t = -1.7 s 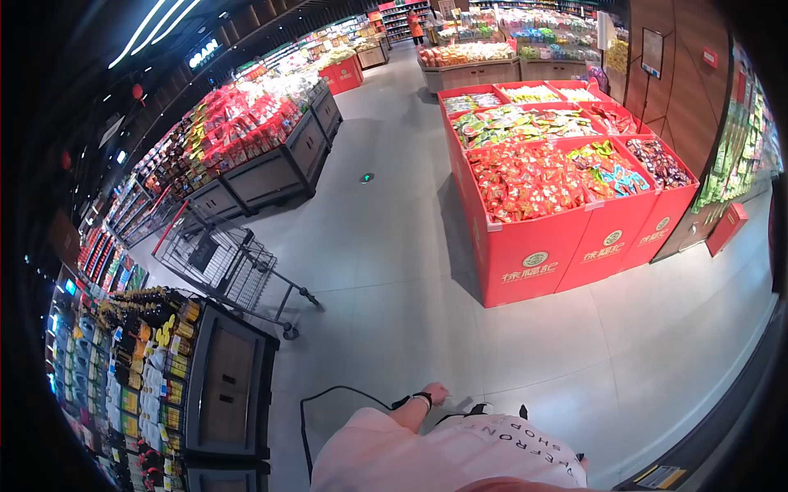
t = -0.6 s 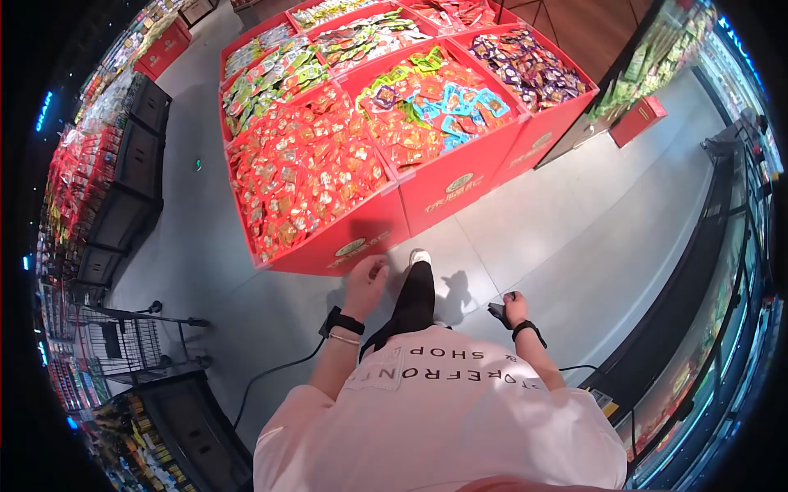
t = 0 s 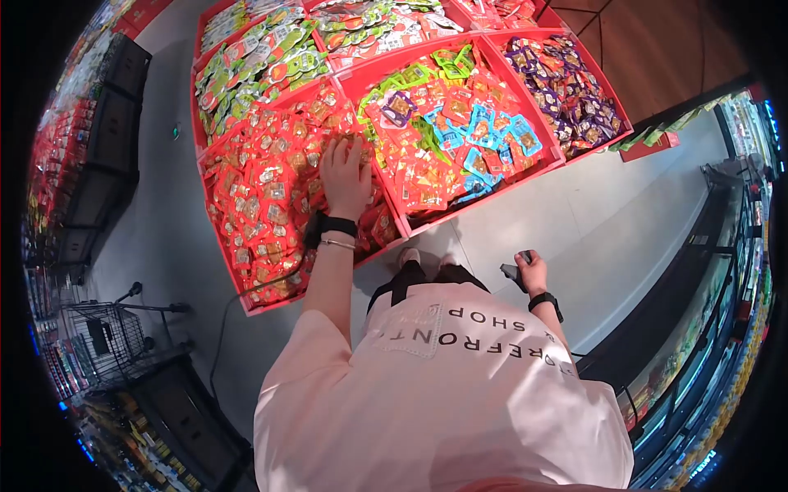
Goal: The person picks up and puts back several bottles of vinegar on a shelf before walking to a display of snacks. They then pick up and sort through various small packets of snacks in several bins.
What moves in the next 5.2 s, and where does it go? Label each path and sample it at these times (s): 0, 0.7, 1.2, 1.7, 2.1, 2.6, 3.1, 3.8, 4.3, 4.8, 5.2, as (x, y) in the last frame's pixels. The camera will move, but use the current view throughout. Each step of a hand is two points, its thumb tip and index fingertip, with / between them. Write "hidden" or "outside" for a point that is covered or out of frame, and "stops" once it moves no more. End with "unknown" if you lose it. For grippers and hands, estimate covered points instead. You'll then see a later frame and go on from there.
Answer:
purple snack packet: (398, 109) (397, 105) (376, 83) (367, 90) stops
red snack packet: hidden hidden hidden (406, 142) (394, 129) (395, 133) (386, 126) (391, 136) (385, 132) (390, 145) hidden
red snack packet: hidden hidden hidden hidden hidden hidden hidden (435, 173) (432, 172) (428, 181) (418, 171)
small black remote: (526, 257) (531, 229) (541, 252) (537, 245) (537, 253) hidden hidden (458, 167) (450, 129) hidden hidden
left hand: (366, 166)/(360, 144) (402, 115)/(379, 107) (387, 94)/(384, 89) (426, 185)/(419, 157) (404, 141)/(405, 137) (409, 164)/(397, 150) (396, 128)/(392, 117) (415, 171)/(417, 168) (393, 132)/(394, 126) (408, 188)/(402, 182) (402, 161)/(401, 156)
right hand: (516, 256)/(520, 257) (523, 232)/(528, 232) (532, 252)/(537, 253) (527, 247)/(532, 247) (527, 255)/(532, 255) (538, 233)/(535, 250) (526, 220)/(526, 224) (452, 179)/(456, 170) (455, 131)/(444, 120) (437, 169)/(414, 158) (445, 172)/(430, 164)

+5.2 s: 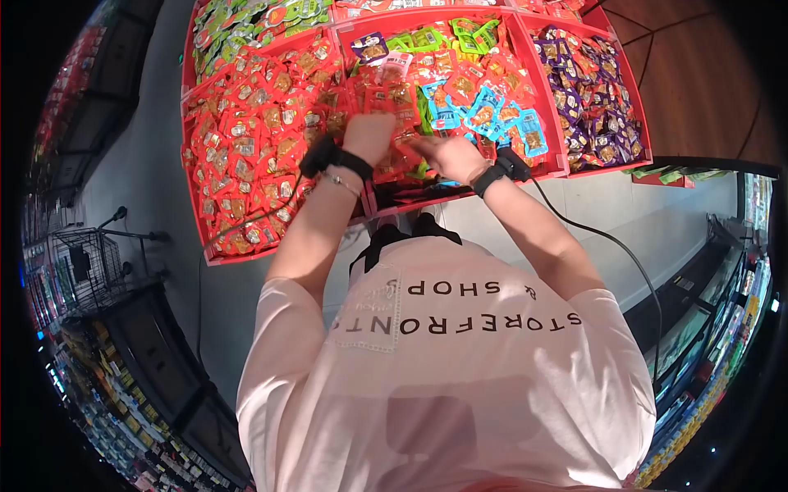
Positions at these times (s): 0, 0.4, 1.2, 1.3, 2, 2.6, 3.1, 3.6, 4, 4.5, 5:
red snack packet: (400, 148) (395, 115) (402, 110) (402, 110) hidden hidden hidden hidden hidden hidden hidden
small black remote: hidden hidden (467, 114) (481, 129) (507, 80) (534, 78) (543, 95) (432, 120) (408, 136) (419, 126) (430, 116)
left hand: (386, 133)/(386, 127) (378, 111)/(380, 102) (407, 159)/(405, 155) (409, 158)/(407, 152) (464, 99)/(467, 89) (459, 104)/(472, 84) (452, 93)/(460, 85) (386, 124)/(388, 113) (394, 157)/(390, 133) (432, 151)/(442, 121) (402, 124)/(381, 107)
right hand: (430, 155)/(415, 143) (411, 119)/(416, 117) (461, 124)/(473, 126) (485, 124)/(492, 123) (499, 90)/(511, 62) (526, 78)/(540, 70) (535, 89)/(543, 87) (429, 129)/(424, 117) (413, 139)/(403, 117) (489, 84)/(507, 66) (434, 120)/(428, 101)

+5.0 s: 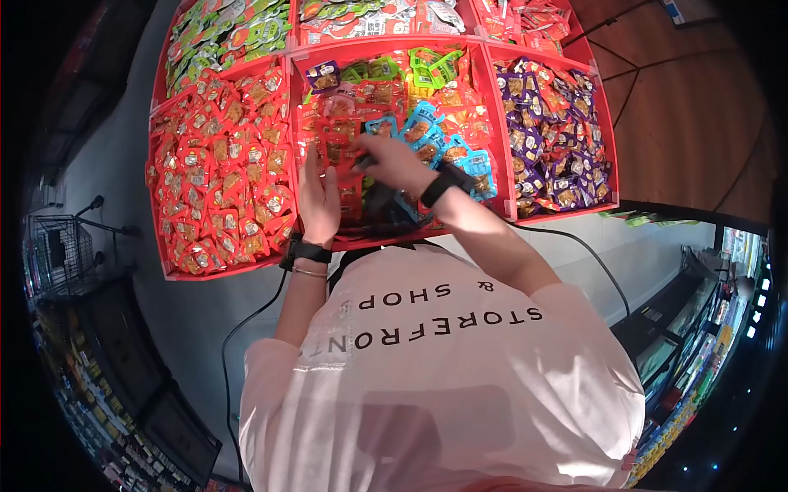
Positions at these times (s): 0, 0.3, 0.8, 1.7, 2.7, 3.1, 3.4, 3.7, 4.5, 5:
blue snack packet: (382, 130) (382, 130) (382, 130) (424, 127) (422, 127) (422, 127) (425, 124) (432, 120) (462, 167) hidden
blue snack packet: (419, 124) (420, 125) (420, 129) (420, 129) (443, 152) (442, 146) (490, 155) (486, 159) (487, 158) hidden
small black remote: (364, 161) (412, 151) (479, 140) hidden hidden hidden (512, 146) hidden hidden hidden
left hand: (334, 170)/(316, 150) (359, 181)/(344, 150) (391, 150)/(381, 116) (418, 137)/(408, 117) (410, 203)/(415, 188) (437, 200)/(444, 184) (419, 132)/(407, 122) (428, 131)/(418, 111) (454, 193)/(451, 181) (372, 221)/(371, 212)
right hand: (368, 166)/(364, 146) (409, 161)/(426, 125) (464, 141)/(478, 133) (440, 203)/(437, 183) (457, 149)/(469, 141) (454, 141)/(464, 139) (502, 145)/(505, 141) (486, 187)/(493, 175) (484, 194)/(494, 178) (421, 221)/(423, 205)

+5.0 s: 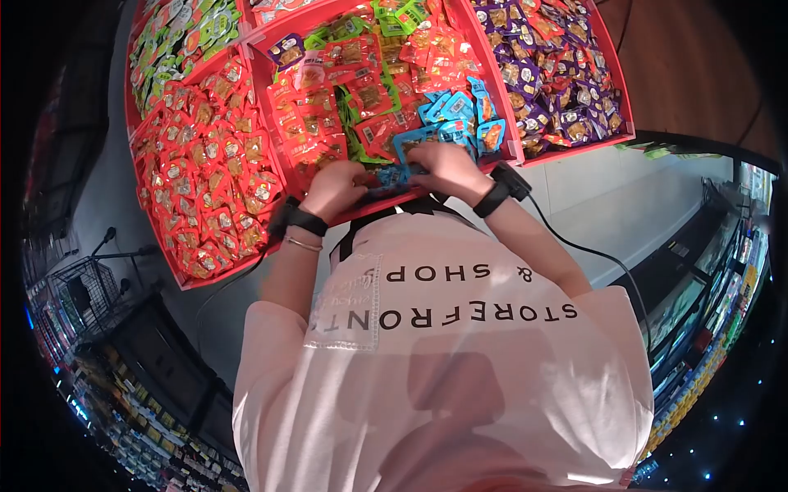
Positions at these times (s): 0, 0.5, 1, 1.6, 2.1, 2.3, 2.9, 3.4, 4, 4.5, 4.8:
small black remote: hidden hidden hidden (559, 116) (569, 106) (588, 104) hidden hidden (605, 106) hidden hidden
left hand: (364, 188)/(362, 178) (396, 179)/(397, 174) (400, 194)/(399, 179) (492, 140)/(488, 107) (520, 90)/(522, 63) (526, 74)/(522, 61) (538, 119)/(541, 92) (560, 110)/(559, 81) (549, 82)/(552, 73) (541, 133)/(545, 117) (555, 82)/(541, 69)
right hand: (416, 178)/(416, 161) (418, 142)/(419, 134) (420, 154)/(417, 131) (548, 118)/(561, 112) (566, 107)/(568, 101) (580, 104)/(580, 97) (567, 120)/(567, 112) (570, 108)/(578, 96) (594, 100)/(597, 96) (553, 125)/(560, 106) (573, 77)/(580, 81)

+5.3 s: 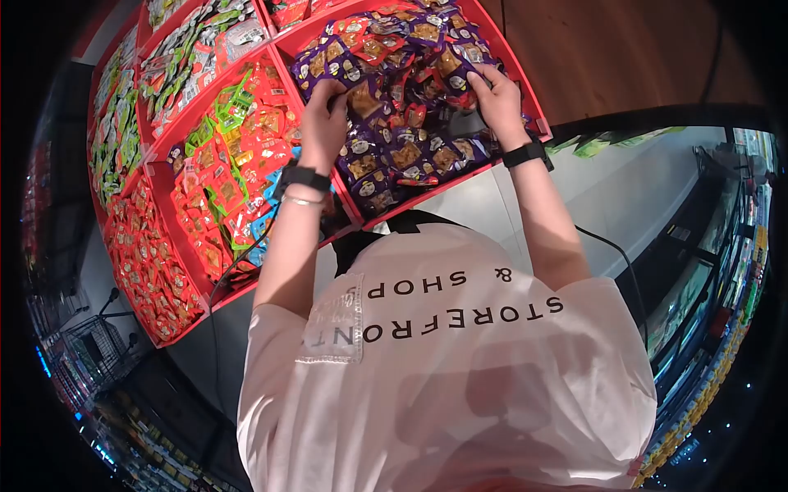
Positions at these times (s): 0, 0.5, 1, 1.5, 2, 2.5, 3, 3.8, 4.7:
left hand: (347, 99)/(344, 93) (375, 171)/(374, 145) (381, 192)/(379, 179) (379, 110)/(366, 92) (367, 107)/(351, 98) (380, 192)/(372, 162) (376, 177)/(363, 148) (333, 89)/(325, 89) (365, 159)/(362, 124)
right hand: (469, 76)/(470, 70) (420, 136)/(419, 130) (393, 180)/(385, 153) (456, 126)/(464, 102) (476, 103)/(485, 93) (431, 163)/(428, 150) (423, 170)/(417, 131) (388, 68)/(387, 63) (389, 126)/(397, 117)

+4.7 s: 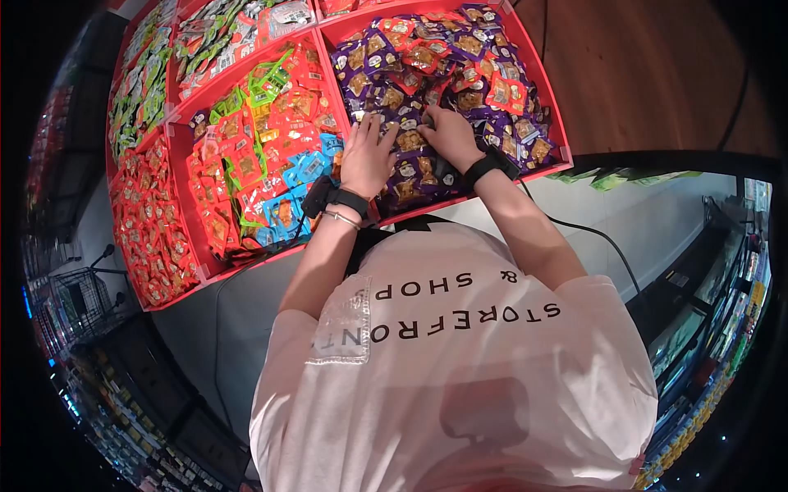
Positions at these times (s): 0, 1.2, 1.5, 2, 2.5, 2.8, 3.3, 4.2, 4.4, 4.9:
red-orange snack packet: (506, 93) (506, 93) (506, 93) (496, 86) (406, 111) (403, 114) (403, 114) hidden hidden hidden
left hand: (392, 157)/(395, 123) (384, 111)/(374, 93) (384, 117)/(377, 87) (417, 180)/(412, 147) (410, 176)/(401, 148) stops
right hand: (420, 129)/(430, 122) (465, 123)/(446, 111) (458, 130)/(446, 109) (498, 109)/(504, 88) (425, 122)/(416, 105) (467, 48)/(492, 28) (480, 63)/(480, 63) (466, 83)/(471, 48) (472, 81)/(473, 56) (416, 117)/(399, 104)

